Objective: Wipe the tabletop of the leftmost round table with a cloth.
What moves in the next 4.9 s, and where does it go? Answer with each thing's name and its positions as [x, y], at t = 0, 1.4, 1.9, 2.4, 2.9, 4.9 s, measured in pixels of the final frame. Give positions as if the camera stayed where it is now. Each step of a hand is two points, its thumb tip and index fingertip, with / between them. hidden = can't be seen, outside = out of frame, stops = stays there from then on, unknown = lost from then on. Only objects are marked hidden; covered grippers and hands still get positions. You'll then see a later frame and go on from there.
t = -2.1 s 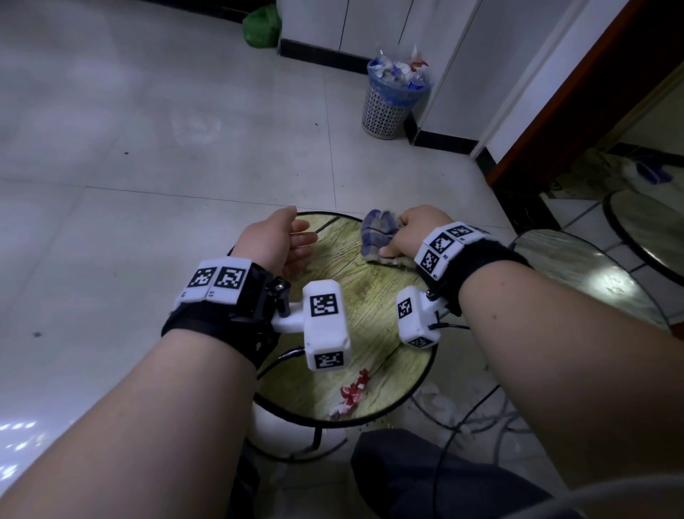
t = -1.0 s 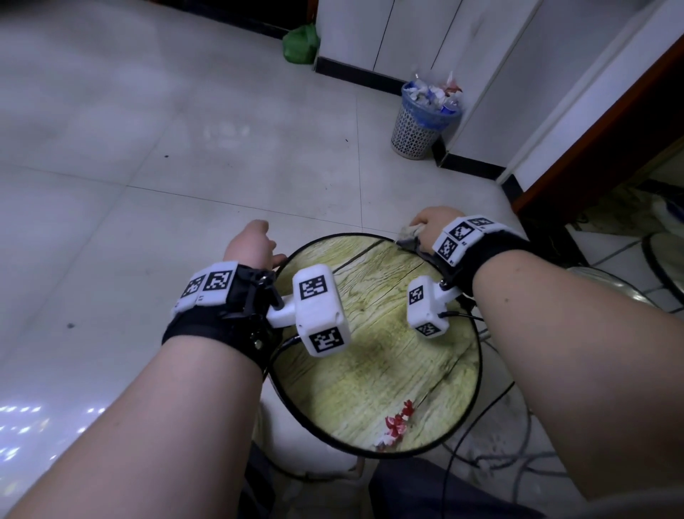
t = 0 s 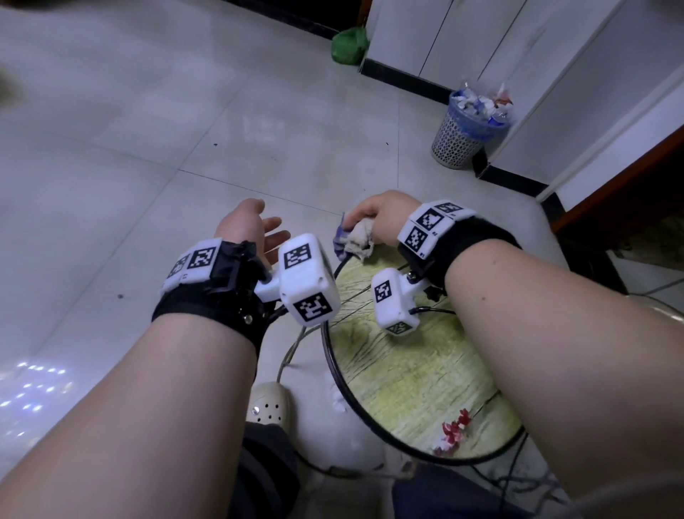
blue and white checked cloth: [354, 240] [327, 261] [323, 302] [338, 395] [391, 464] hidden
left hand: [267, 206]/[288, 224] [330, 272]/[336, 249] [320, 355]/[331, 315] [349, 396]/[351, 424] [363, 444]/[367, 465] [326, 295]/[332, 315]
right hand: [372, 227]/[342, 224] [475, 274]/[442, 291] [525, 328]/[472, 334] [565, 395]/[515, 381] [578, 499]/outside unknown

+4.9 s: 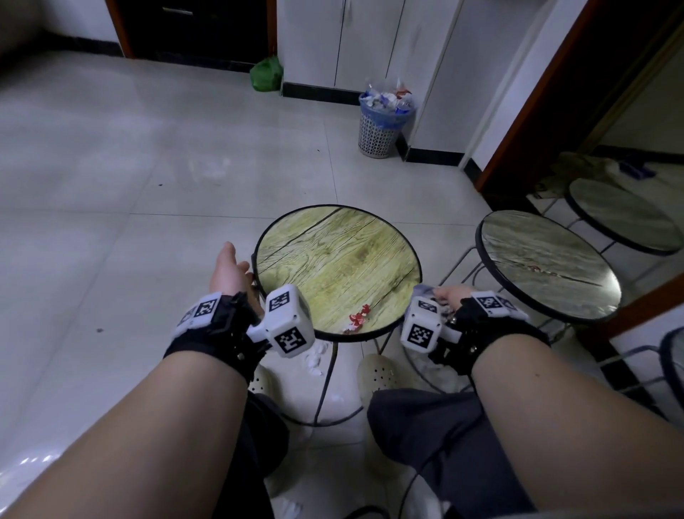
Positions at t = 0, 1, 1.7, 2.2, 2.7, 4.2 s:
blue and white checked cloth: hidden [386, 196] [384, 231] [361, 229] [366, 223] [353, 219]
left hand: [234, 241]/[254, 265] [222, 215]/[236, 224] [365, 219]/[361, 210] [364, 193]/[356, 185] [349, 181]/[348, 165] [339, 148]/[334, 143]

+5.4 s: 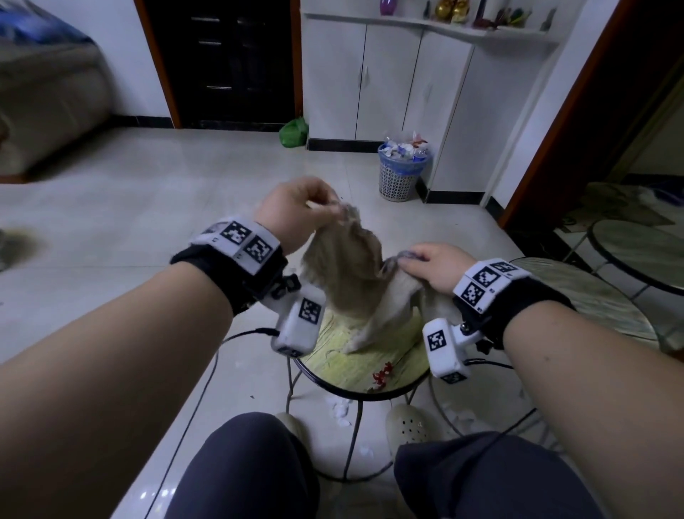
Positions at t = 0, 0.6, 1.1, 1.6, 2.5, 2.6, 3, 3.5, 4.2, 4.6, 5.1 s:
blue and white checked cloth: [361, 280] [381, 297] [374, 276] [382, 298] [377, 290] [375, 283] [368, 273] [363, 261] [378, 251] [385, 276] [378, 308]
left hand: [341, 205]/[340, 208] [364, 239]/[361, 234] [333, 220]/[326, 222] [391, 239]/[381, 242] [376, 219]/[378, 213] [363, 204]/[365, 202] [370, 208]/[383, 200] [327, 185]/[340, 175] [312, 207]/[323, 207] [308, 206]/[317, 206] [322, 257]/[326, 255]
right hand: [396, 261]/[409, 275] [405, 277]/[413, 273] [429, 231]/[433, 262] [396, 260]/[392, 258] [422, 225]/[400, 246] [427, 236]/[421, 238] [394, 264]/[379, 229] [406, 264]/[409, 261] [422, 225]/[420, 227] [421, 226]/[419, 224] [404, 267]/[403, 263]

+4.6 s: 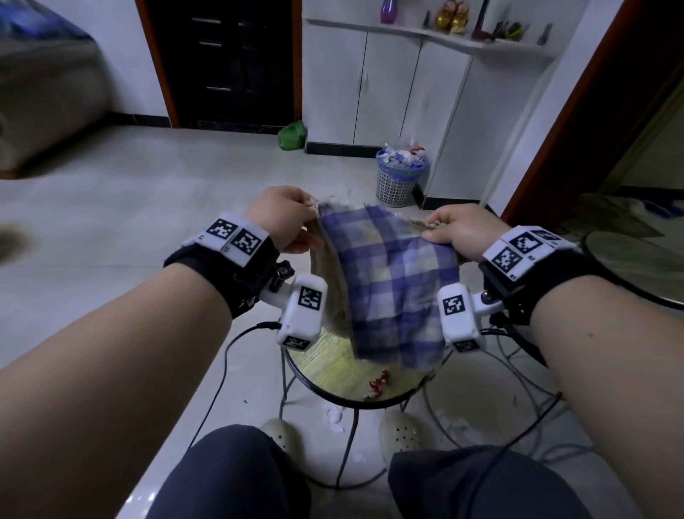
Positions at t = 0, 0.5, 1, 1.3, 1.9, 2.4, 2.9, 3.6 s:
blue and white checked cloth: [385, 284] [377, 314] [358, 338] [358, 338] [330, 332] [331, 329] [421, 299] outside
left hand: [309, 211]/[318, 211] [320, 261]/[325, 260] [301, 310]/[308, 311] [306, 299]/[310, 304] [271, 295]/[275, 297] [266, 294]/[273, 300] [301, 268]/[311, 278] [511, 301]/[533, 321]
right hand: [421, 233]/[420, 231] [403, 273]/[402, 269] [406, 314]/[409, 322] [402, 334]/[414, 329] [348, 291]/[347, 300] [350, 326]/[356, 332] [435, 288]/[435, 295] outside

